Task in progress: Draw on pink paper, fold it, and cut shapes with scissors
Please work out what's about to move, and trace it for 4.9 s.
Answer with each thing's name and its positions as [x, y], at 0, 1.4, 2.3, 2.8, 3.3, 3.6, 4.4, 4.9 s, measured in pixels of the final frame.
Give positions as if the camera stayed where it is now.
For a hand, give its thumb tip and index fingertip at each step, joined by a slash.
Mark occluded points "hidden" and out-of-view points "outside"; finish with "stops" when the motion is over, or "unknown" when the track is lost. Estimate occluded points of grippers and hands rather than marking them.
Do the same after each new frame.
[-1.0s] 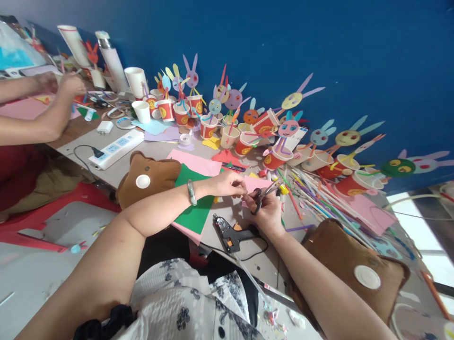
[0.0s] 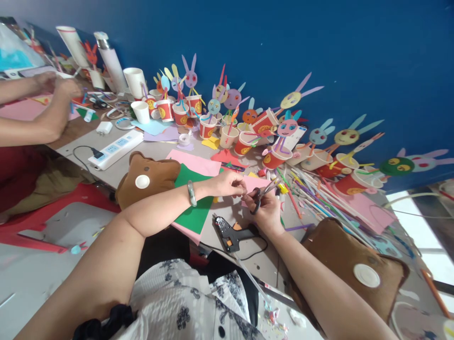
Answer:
left hand: [247, 193]/[244, 193] [241, 193]/[244, 194] [241, 194]/[243, 195] [239, 194]/[243, 196] [239, 194]/[243, 196] [239, 191]/[245, 194] stops

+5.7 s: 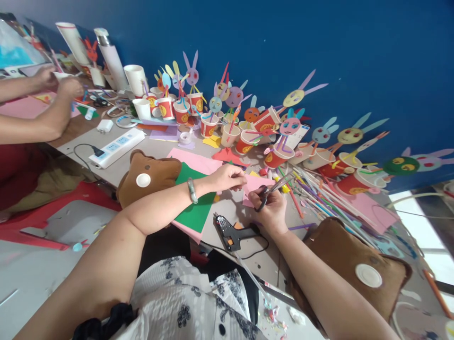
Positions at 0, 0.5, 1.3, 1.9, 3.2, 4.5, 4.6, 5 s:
left hand: [248, 181]/[243, 185] [247, 193]/[243, 195] [251, 181]/[244, 185] [250, 183]/[242, 186] [250, 178]/[243, 183] [251, 181]/[243, 186] stops

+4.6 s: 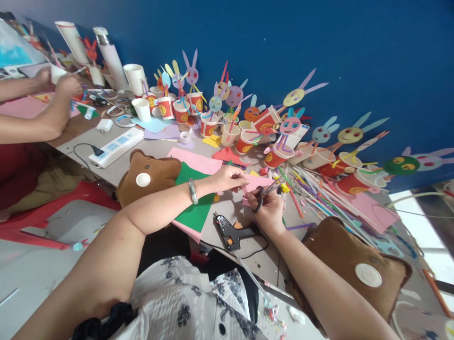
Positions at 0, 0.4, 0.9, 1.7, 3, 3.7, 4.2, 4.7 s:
black-handled scissors: [265, 191] [265, 191] [267, 189] [269, 191] [254, 191] [248, 194] stops
small pink paper piece: [255, 182] [251, 183] [250, 186] [252, 184] [239, 163] stops
left hand: [254, 183]/[245, 187] [250, 183]/[242, 185] [254, 192]/[249, 190] [255, 191]/[247, 190] [244, 161]/[240, 165] [238, 154]/[237, 160] stops
right hand: [247, 193]/[251, 195] [247, 193]/[251, 195] [247, 193]/[252, 195] [249, 191]/[253, 195] [249, 195]/[241, 202] [245, 202]/[241, 212] stops

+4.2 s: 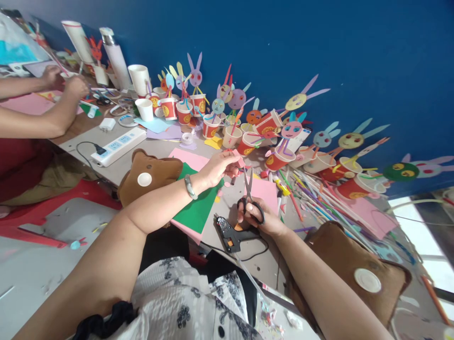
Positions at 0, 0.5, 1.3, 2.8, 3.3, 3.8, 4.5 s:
small pink paper piece: [240, 161] [240, 162] [241, 163] [245, 171] [245, 166] [247, 174] [248, 174]
left hand: [241, 155]/[239, 162] [240, 156]/[239, 163] [243, 156]/[241, 164] [254, 172]/[244, 176] [255, 171]/[244, 175] [255, 179]/[245, 182] [257, 182]/[247, 184]
right hand: [245, 204]/[242, 214] [245, 204]/[242, 214] [245, 204]/[241, 214] [259, 204]/[251, 215] [256, 201]/[250, 214] stops

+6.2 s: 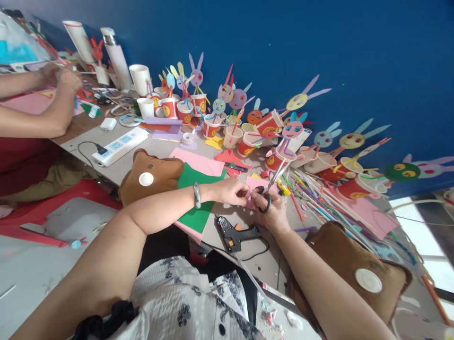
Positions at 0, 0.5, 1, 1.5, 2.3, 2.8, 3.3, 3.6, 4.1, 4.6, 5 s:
black-handled scissors: hidden hidden hidden [258, 186] [251, 192] [254, 191] [270, 190] [270, 190] [270, 189] [274, 189] [275, 189]
small pink paper piece: [251, 190] [252, 189] [253, 185] [247, 166] [247, 176] [247, 175] [254, 186] [254, 187] stops
left hand: [246, 204]/[241, 201] [246, 198]/[241, 198] [257, 193]/[249, 196] [251, 168]/[242, 173] [246, 177]/[243, 178] [246, 177]/[244, 179] [256, 194]/[248, 194] [253, 196]/[249, 196] [251, 197]/[245, 198] [256, 200]/[249, 199] [256, 198]/[248, 199]

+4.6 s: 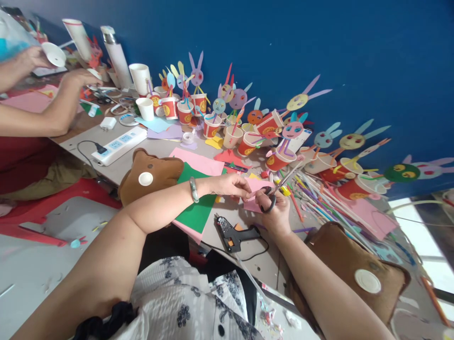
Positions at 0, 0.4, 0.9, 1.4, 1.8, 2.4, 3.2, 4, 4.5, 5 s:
left hand: [256, 200]/[250, 199] [256, 199]/[248, 199] [261, 193]/[250, 197] [259, 193]/[251, 196] [261, 193]/[250, 194] [261, 191]/[249, 190] [261, 188]/[250, 188] [261, 189]/[252, 191] [257, 189]/[250, 190] [261, 194]/[250, 196]

